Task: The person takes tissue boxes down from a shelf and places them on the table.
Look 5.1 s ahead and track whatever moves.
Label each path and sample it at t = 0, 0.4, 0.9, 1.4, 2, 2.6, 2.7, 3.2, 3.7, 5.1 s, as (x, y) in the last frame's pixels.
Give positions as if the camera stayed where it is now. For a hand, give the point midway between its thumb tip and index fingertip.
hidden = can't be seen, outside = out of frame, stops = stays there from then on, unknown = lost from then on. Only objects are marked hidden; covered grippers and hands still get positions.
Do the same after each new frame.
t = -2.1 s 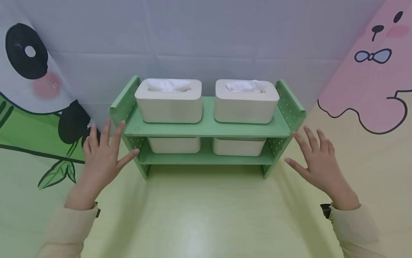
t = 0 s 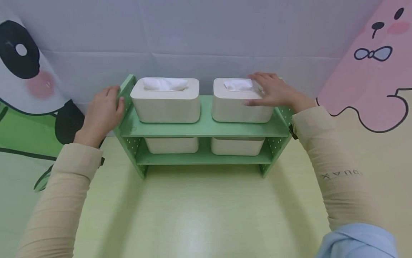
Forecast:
cream tissue box: (244, 99) (244, 99) (244, 99) (243, 99) (244, 100) (244, 101) (244, 102) (246, 108) (249, 125) (247, 172)
right hand: (241, 89) (240, 90) (239, 93) (239, 94) (239, 95) (240, 97) (240, 98) (242, 105) (250, 125) (245, 174)

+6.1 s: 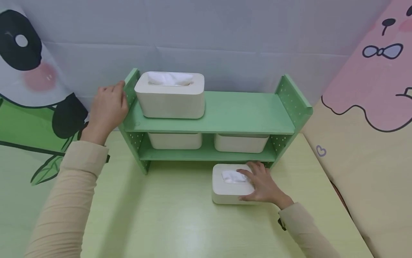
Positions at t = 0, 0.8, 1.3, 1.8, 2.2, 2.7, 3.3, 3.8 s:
right hand: (232, 184) (230, 184) (232, 181) (235, 174) (234, 165) (230, 138) (213, 108) (191, 89)

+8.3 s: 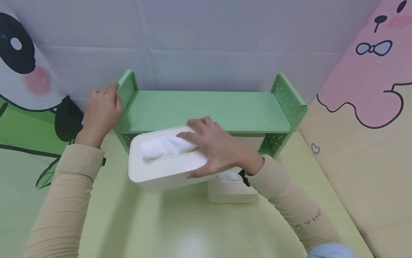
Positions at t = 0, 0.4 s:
cream tissue box: (172, 156) (167, 174)
right hand: (178, 156) (173, 173)

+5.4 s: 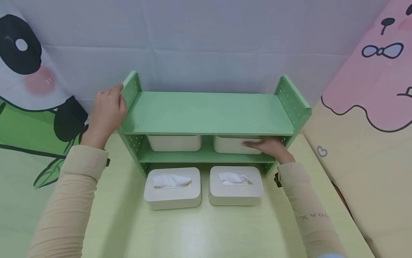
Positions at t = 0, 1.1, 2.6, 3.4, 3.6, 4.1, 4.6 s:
cream tissue box: (239, 145) (238, 146) (242, 153) (256, 161) (263, 165) (282, 173) (298, 182)
right hand: (242, 132) (242, 134) (244, 149) (260, 163) (267, 167) (285, 178) (301, 186)

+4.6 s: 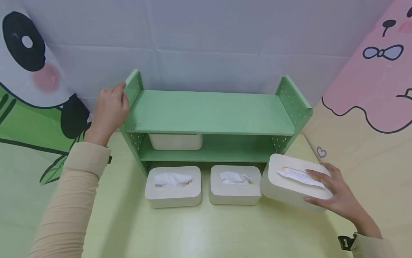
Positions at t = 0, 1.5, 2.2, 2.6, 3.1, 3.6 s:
cream tissue box: (297, 181) (291, 188) (293, 188) stops
right hand: (300, 185) (291, 192) (293, 191) (294, 188) (292, 183) (277, 174)

